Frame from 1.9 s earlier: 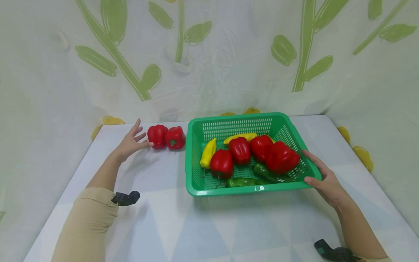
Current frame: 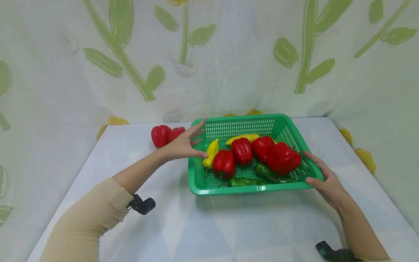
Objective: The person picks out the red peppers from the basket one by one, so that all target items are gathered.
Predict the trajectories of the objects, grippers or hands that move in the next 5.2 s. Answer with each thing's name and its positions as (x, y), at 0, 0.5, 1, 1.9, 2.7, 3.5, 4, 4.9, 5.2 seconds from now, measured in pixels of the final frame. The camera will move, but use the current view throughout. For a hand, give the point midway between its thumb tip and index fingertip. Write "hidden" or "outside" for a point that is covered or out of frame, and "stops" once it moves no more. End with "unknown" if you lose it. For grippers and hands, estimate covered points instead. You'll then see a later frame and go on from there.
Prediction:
red bell pepper: (224, 164) (224, 164) (224, 164) (227, 163) (226, 153) (209, 140) (196, 132) (161, 132) (151, 136)
left hand: (206, 136) (224, 144) (228, 152) (228, 162) (225, 151) (208, 139) (193, 131) (158, 131) (148, 135)

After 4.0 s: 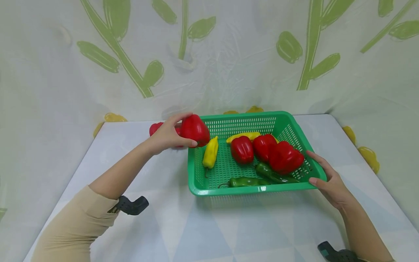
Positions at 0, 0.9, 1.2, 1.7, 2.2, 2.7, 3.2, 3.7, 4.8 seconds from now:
red bell pepper: (195, 131) (159, 130) (149, 135) (137, 140) (134, 142) (138, 139) stops
left hand: (192, 129) (156, 129) (146, 133) (134, 139) (130, 141) (136, 138) (138, 134) (140, 132) (141, 118)

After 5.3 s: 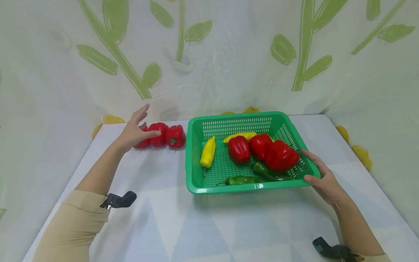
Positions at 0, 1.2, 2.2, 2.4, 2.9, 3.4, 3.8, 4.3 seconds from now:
left hand: (153, 118) (200, 128) (250, 137) (259, 133) (273, 135) (281, 145) (285, 151) (287, 157)

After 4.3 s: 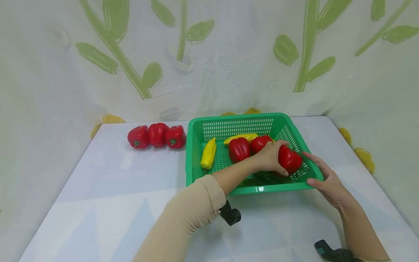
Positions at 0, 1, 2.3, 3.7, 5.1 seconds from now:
large red bell pepper: (287, 159) (274, 149) (237, 144) (171, 136) (170, 158)
left hand: (289, 160) (275, 144) (234, 136) (165, 132) (165, 155)

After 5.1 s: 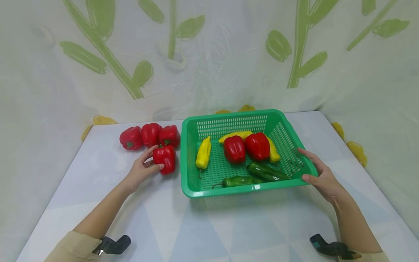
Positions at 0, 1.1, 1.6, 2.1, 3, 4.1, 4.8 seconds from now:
left hand: (159, 156) (154, 153) (152, 140) (166, 130) (212, 127) (237, 137) (240, 149)

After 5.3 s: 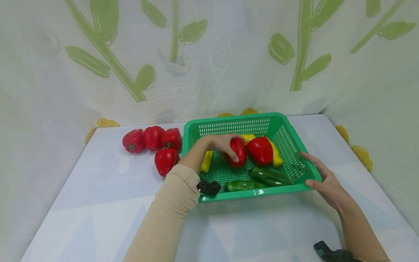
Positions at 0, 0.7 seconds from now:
red bell pepper: (236, 152) (230, 143)
left hand: (241, 151) (235, 143)

